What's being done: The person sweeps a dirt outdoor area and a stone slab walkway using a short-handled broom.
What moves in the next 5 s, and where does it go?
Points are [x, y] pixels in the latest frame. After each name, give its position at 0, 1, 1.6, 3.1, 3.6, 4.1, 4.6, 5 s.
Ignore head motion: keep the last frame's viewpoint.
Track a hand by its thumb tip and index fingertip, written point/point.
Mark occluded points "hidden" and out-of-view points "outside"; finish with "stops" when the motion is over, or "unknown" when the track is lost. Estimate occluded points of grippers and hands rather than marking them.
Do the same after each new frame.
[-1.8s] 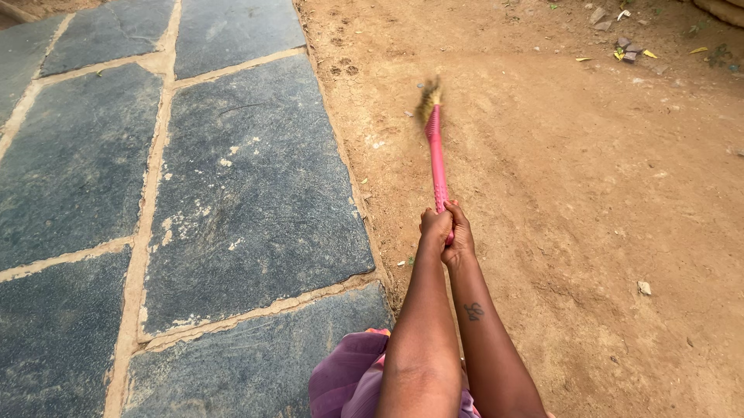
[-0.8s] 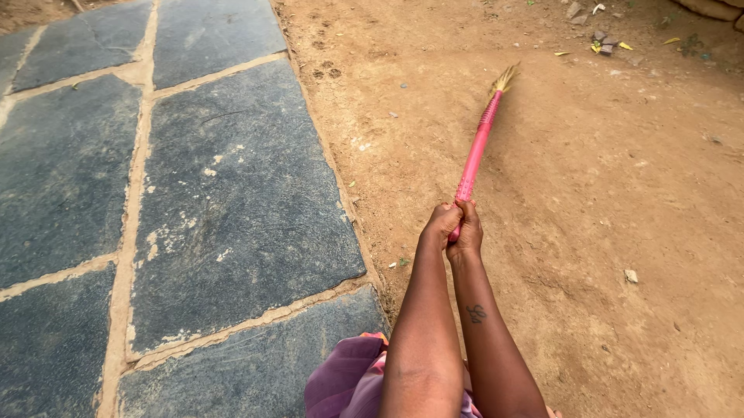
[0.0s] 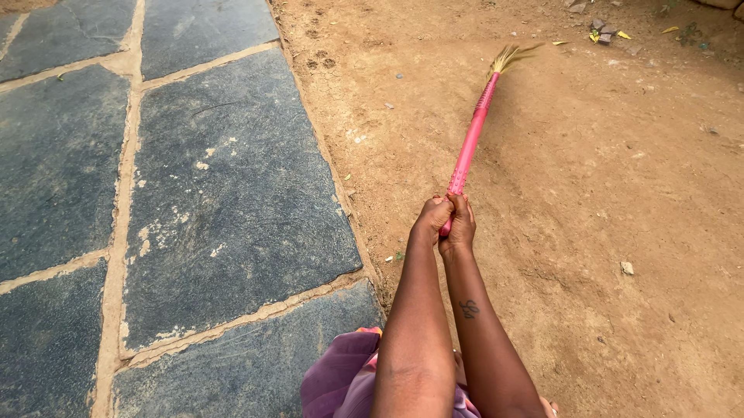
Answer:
pink-handled grass broom: [473, 136] [471, 150] [503, 141] [573, 139] [576, 148] [599, 143] [658, 148] [664, 186]
left hand: [457, 202]/[457, 204] [467, 203]/[462, 206] [487, 196]/[486, 201] [530, 194]/[527, 201] [550, 194]/[539, 203] [561, 194]/[553, 203] [572, 196]/[570, 204] [574, 202]/[572, 211]
right hand: [455, 193]/[452, 194] [466, 196]/[461, 200] [482, 190]/[477, 195] [534, 185]/[531, 187] [550, 186]/[543, 190] [562, 185]/[563, 184] [573, 185]/[586, 188] [577, 192]/[586, 205]

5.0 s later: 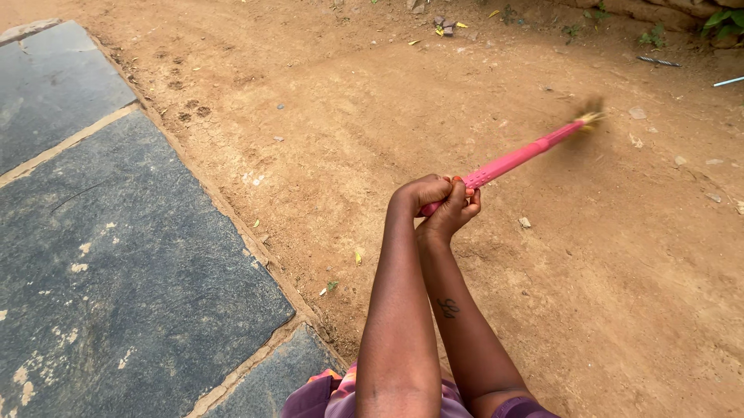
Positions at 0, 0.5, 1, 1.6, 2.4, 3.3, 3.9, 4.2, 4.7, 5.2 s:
pink-handled grass broom: [521, 154] [478, 137] [421, 114] [237, 188] [358, 121] [350, 257] [366, 261] [353, 264] [362, 249] [377, 236]
left hand: [461, 188]/[463, 196] [444, 185]/[446, 194] [429, 148]/[431, 168] [332, 152]/[338, 170] [452, 142]/[428, 155] [431, 160]/[422, 186] [362, 238]/[346, 256] [349, 246]/[336, 260] [351, 227]/[347, 236] [366, 213]/[362, 220]
right hand: [458, 180]/[471, 187] [441, 177]/[441, 178] [419, 146]/[415, 149] [342, 159]/[324, 166] [405, 114]/[360, 131] [420, 283]/[411, 285] [415, 304]/[414, 303] [420, 303]/[403, 302] [432, 298]/[420, 288] [452, 278]/[452, 276]

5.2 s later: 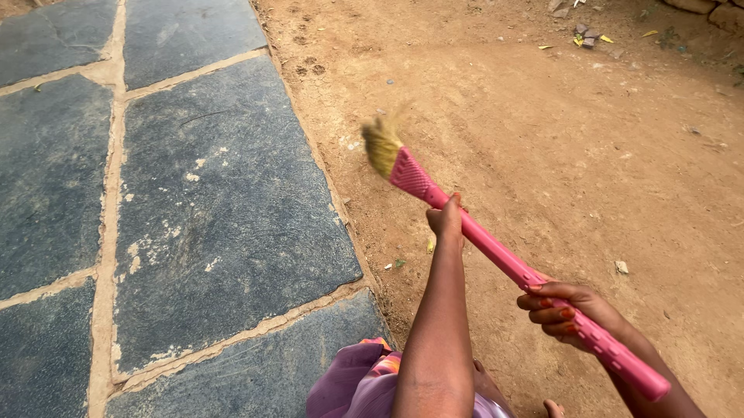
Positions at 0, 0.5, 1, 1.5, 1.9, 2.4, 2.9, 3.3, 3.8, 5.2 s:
pink-handled grass broom: [465, 223] [486, 231] [509, 234] [544, 245] [510, 258] [488, 219] [499, 196] [525, 200] [559, 251] [576, 187]
left hand: [458, 198]/[449, 204] [468, 196]/[443, 224] [458, 201]/[417, 232] [448, 204]/[428, 234] [465, 208]/[436, 226] [469, 206]/[446, 224] [466, 207]/[466, 215] [465, 205]/[461, 212] [465, 207]/[461, 211] [499, 203]/[467, 199]
right hand: [539, 288]/[538, 286] [572, 306]/[548, 282] [608, 320]/[586, 298] [647, 332]/[620, 307] [628, 324]/[601, 312] [542, 290]/[532, 258] [508, 259]/[514, 230] [522, 249]/[535, 230] [674, 320]/[632, 304] [584, 227]/[584, 210]

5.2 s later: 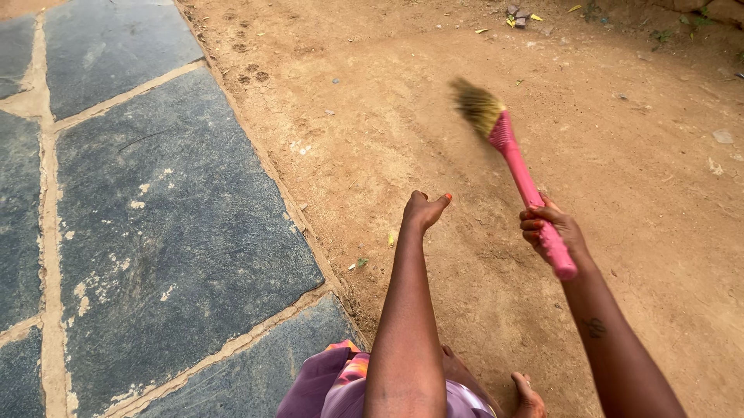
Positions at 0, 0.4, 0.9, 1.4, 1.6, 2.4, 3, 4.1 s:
pink-handled grass broom: [520, 172] [455, 153] [499, 153] [577, 165] [575, 182] [629, 146] [650, 176] [728, 192]
left hand: [451, 198]/[421, 198] [450, 184]/[437, 200] [435, 174]/[422, 192] [440, 190]/[425, 204] [440, 195]/[425, 207] [437, 205]/[409, 203] [435, 206]/[409, 206] [439, 211]/[411, 204]
right hand: [532, 211]/[531, 193] [469, 197]/[474, 172] [485, 195]/[502, 175] [566, 216]/[584, 189] [617, 230]/[602, 211] [611, 168]/[611, 167] [600, 226]/[644, 206] [623, 215]/[675, 210]

